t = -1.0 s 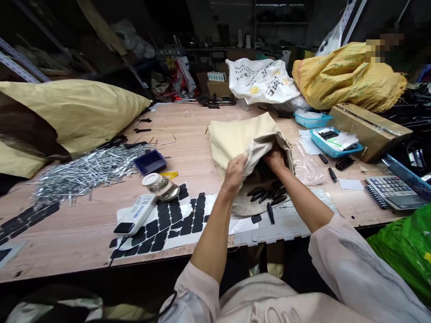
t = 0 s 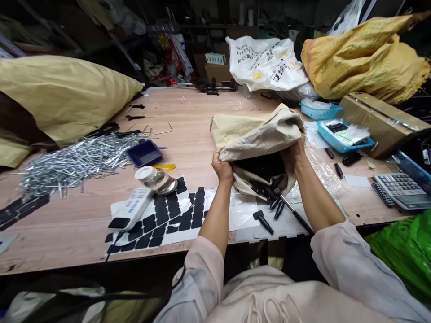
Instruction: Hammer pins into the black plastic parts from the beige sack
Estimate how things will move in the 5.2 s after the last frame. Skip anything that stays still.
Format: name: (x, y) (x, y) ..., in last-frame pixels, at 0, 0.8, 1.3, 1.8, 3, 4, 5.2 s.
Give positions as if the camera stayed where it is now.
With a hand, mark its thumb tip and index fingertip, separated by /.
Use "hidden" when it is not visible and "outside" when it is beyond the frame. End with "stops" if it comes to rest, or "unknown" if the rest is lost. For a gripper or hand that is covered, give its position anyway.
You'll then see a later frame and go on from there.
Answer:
beige woven sack of black parts: (257, 148) (256, 155) (254, 152) (260, 149) (261, 153) (255, 154) (261, 157)
small hammer with black grip: (292, 211) (292, 211) (292, 211) (292, 211) (316, 212) hidden hidden
left hand: (228, 156)/(227, 148) (228, 166)/(215, 156) (244, 164)/(240, 158) (248, 202)/(251, 193) (240, 178)/(237, 179) (230, 151)/(227, 156) (237, 178)/(227, 175)
right hand: (285, 123)/(277, 122) (259, 146)/(256, 129) (263, 136)/(265, 124) (299, 205)/(294, 194) (311, 203)/(306, 198) (278, 149)/(278, 126) (292, 167)/(298, 166)

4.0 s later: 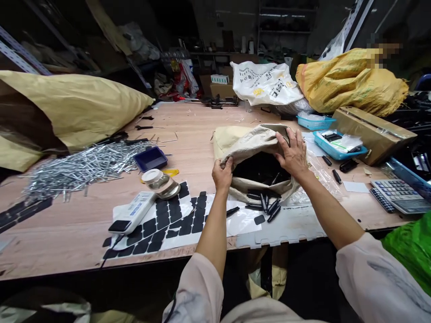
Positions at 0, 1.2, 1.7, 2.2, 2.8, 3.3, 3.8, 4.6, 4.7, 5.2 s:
left hand: (232, 157)/(229, 162) (238, 184)/(228, 181) (238, 170)/(235, 169) (234, 174)/(223, 173) (250, 191)/(253, 184) (250, 187)/(249, 191) (254, 178)/(254, 181) (260, 194)/(259, 195) (259, 192)/(259, 195) (253, 162)/(248, 147)
right hand: (277, 155)/(277, 134) (291, 172)/(297, 172) (289, 176)/(292, 177) (288, 176)/(293, 175) (264, 195)/(261, 191) (287, 201)/(279, 202) (291, 210)/(282, 206) (282, 197)/(274, 190) (280, 190)/(277, 187) (287, 157)/(285, 139)

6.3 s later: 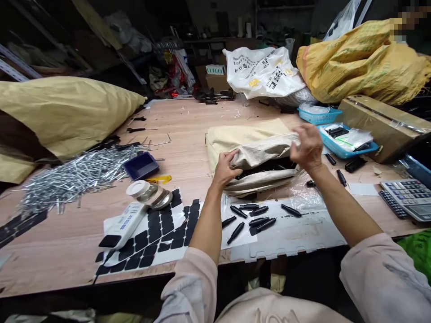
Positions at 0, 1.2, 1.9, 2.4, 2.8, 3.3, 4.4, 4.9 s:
beige woven sack of black parts: (255, 157) (257, 158) (255, 158) (257, 157) (256, 158) (254, 154) (257, 167) (257, 167)
small hammer with black grip: (312, 185) (312, 185) (312, 185) (312, 185) hidden hidden (331, 204) (329, 254)
black plastic part: (265, 225) (265, 225) (265, 225) (265, 225) (265, 225) (265, 225) (276, 240) (275, 238)
left hand: (237, 166)/(235, 152) (233, 169)/(224, 169) (249, 189)/(249, 188) (242, 192)/(241, 180) (252, 183)/(243, 158) (252, 182)/(237, 160) (273, 238)/(272, 229) (277, 233)/(275, 225)
right hand: (288, 147)/(288, 134) (261, 184)/(249, 175) (258, 201)/(251, 196) (270, 187)/(269, 183) (262, 153)/(259, 140) (260, 155)/(262, 137) (336, 215)/(340, 210) (328, 283)/(321, 260)

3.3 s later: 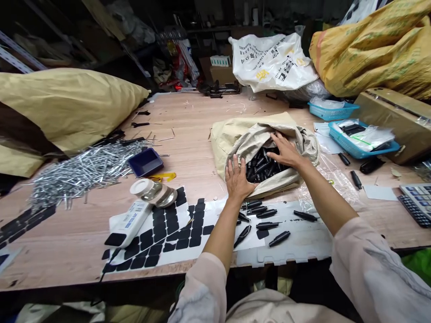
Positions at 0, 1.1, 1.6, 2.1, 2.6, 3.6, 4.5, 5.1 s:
beige woven sack of black parts: (261, 153) (267, 169) stops
small hammer with black grip: hidden (344, 208) (345, 264) (313, 274) (301, 268) (323, 223) (392, 220) (381, 228)
tan sack with folded rim: (273, 278) (273, 278) (273, 278) (273, 278) (273, 278) (273, 278) (278, 286) (276, 288)
black plastic part: (279, 239) (286, 248) (285, 244) (283, 249) (280, 247) (284, 254) hidden hidden
left hand: (259, 181)/(243, 158) (281, 242)/(280, 233) (285, 238)/(283, 228) (283, 238)/(283, 233) (283, 238)/(283, 233) (285, 243)/(285, 236) (261, 270)/(259, 281) (265, 271)/(260, 278)
right hand: (268, 153)/(270, 134) (349, 220)/(353, 215) (344, 298)/(335, 270) (317, 302)/(311, 273) (307, 296)/(301, 265) (317, 242)/(317, 223) (384, 235)/(383, 225) (281, 284)/(293, 284)

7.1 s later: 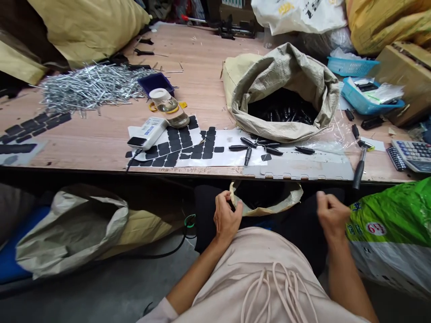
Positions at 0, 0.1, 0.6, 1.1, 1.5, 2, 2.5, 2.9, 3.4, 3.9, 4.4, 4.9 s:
small hammer with black grip: (361, 164) (361, 164) (368, 157) (302, 179) (289, 179) (292, 174) (313, 155) (321, 161) (319, 162) (320, 162) (292, 171) (284, 168)
black plastic part: (248, 156) (248, 156) (247, 158) (274, 164) (272, 164) (275, 164) (275, 164) (278, 199) hidden hidden hidden hidden
black plastic part: (238, 148) (238, 148) (238, 148) (238, 148) (238, 148) (238, 148) (238, 148) (238, 148) (238, 148) (269, 158) stops
left hand: (238, 201)/(230, 193) (240, 190)/(237, 187) (251, 160)/(250, 157) (276, 168)/(275, 162) (275, 166)/(275, 164) (277, 166)/(276, 165) (276, 166)/(275, 164) (275, 199)/(275, 195) (242, 151)/(242, 142) (265, 161)/(266, 157) (271, 162)/(272, 158) (272, 162)/(273, 158)
right hand: (320, 192)/(323, 207) (363, 178)/(361, 182) (362, 163)/(363, 170) (302, 196)/(301, 184) (292, 193)/(291, 178) (294, 189)/(293, 171) (307, 167)/(313, 155) (315, 162)/(319, 157) (315, 161)/(316, 157) (315, 159)/(315, 157) (294, 183)/(292, 169) (289, 184)/(284, 169)

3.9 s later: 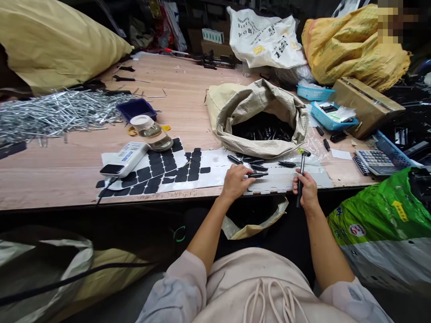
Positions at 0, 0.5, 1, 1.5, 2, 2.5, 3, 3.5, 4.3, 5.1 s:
small hammer with black grip: (301, 174) (278, 186) (270, 184) (289, 169) (294, 175) (294, 175) (294, 176) (281, 180) (271, 180) (291, 174)
black plastic part: (256, 175) (260, 176) (257, 176) (262, 175) (258, 211) hidden hidden hidden hidden hidden
black plastic part: (234, 160) (234, 160) (234, 160) (234, 160) (234, 160) (235, 161) (256, 173) (260, 173) (259, 173) hidden
left hand: (253, 178)/(252, 174) (258, 178)/(258, 174) (259, 178)/(259, 174) (259, 178)/(259, 174) (257, 217)/(256, 212) (232, 162)/(236, 155) (255, 178)/(255, 172) (257, 177)/(258, 172) (258, 176)/(259, 172) (255, 216)/(260, 209)
right hand: (296, 173)/(297, 170) (281, 197)/(278, 184) (277, 198)/(271, 184) (287, 179)/(291, 167) (291, 175)/(295, 165) (291, 175)/(291, 169) (292, 174)/(291, 170) (280, 190)/(280, 181) (277, 194)/(273, 181) (289, 176)/(290, 167)

